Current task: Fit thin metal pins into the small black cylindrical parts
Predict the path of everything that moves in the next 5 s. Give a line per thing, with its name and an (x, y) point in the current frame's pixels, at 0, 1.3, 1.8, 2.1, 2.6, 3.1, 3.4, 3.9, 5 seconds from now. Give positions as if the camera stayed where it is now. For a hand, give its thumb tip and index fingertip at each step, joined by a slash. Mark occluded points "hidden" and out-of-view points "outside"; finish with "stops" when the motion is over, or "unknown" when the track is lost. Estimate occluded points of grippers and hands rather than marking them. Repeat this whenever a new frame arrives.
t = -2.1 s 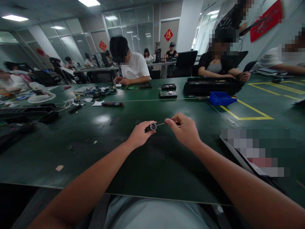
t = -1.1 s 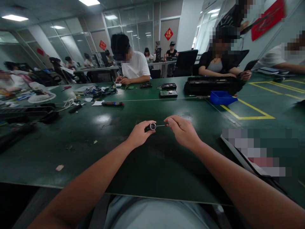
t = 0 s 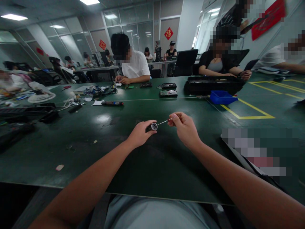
right hand: (172, 114)/(169, 117) (168, 121)/(164, 117) (171, 115)/(168, 118) (174, 112)/(172, 119) (171, 114)/(169, 117) (168, 121)/(166, 120) (169, 119)/(165, 119) (169, 120)/(164, 119) (176, 112)/(172, 118)

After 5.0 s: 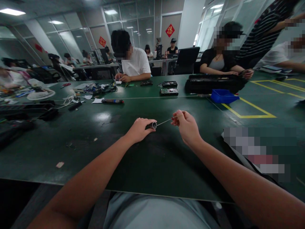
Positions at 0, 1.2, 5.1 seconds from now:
black cylindrical part with silver rim: (152, 125) (147, 120) hidden
left hand: (155, 130)/(158, 122) (155, 121)/(152, 121) unknown
right hand: (177, 110)/(174, 116) (172, 113)/(170, 120) (172, 113)/(170, 119)

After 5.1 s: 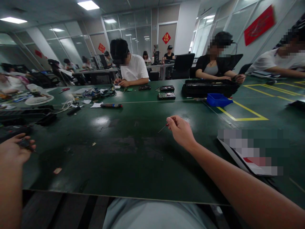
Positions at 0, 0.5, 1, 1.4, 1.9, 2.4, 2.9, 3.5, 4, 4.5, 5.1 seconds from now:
black cylindrical part with silver rim: hidden (28, 144) (52, 131) (71, 121) (146, 122) (156, 135) (152, 128) stops

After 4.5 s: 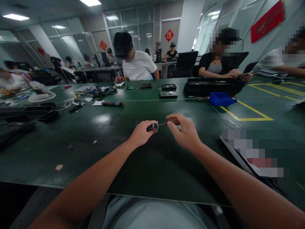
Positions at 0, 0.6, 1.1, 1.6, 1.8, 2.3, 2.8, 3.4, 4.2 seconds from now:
small red-handled screwdriver: (167, 123) (167, 124) (167, 121) (170, 123) (170, 120) (168, 123) (168, 124) (167, 121) (172, 119)
right hand: (169, 121)/(166, 120) (170, 119)/(166, 121) (171, 118)/(170, 118) (175, 113)/(174, 118) (175, 113)/(173, 117) (168, 117)/(171, 124) (171, 117)/(168, 122) (172, 116)/(171, 118) (179, 111)/(176, 115)

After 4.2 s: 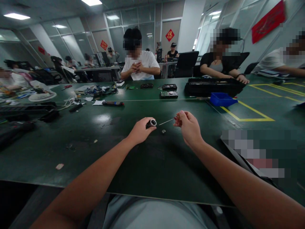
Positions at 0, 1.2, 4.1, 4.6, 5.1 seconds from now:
left hand: (155, 127)/(155, 121) (168, 132)/(167, 132) unknown

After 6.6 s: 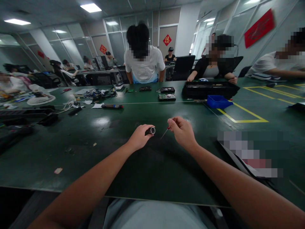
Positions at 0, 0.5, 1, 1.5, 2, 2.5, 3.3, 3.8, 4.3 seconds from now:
right hand: (168, 120)/(169, 125) (169, 120)/(167, 121) (170, 119)/(169, 121) (165, 123)/(173, 131) (163, 127)/(164, 127) (165, 125)/(162, 124) (170, 118)/(168, 121) (171, 117)/(169, 121) (165, 123)/(169, 129)

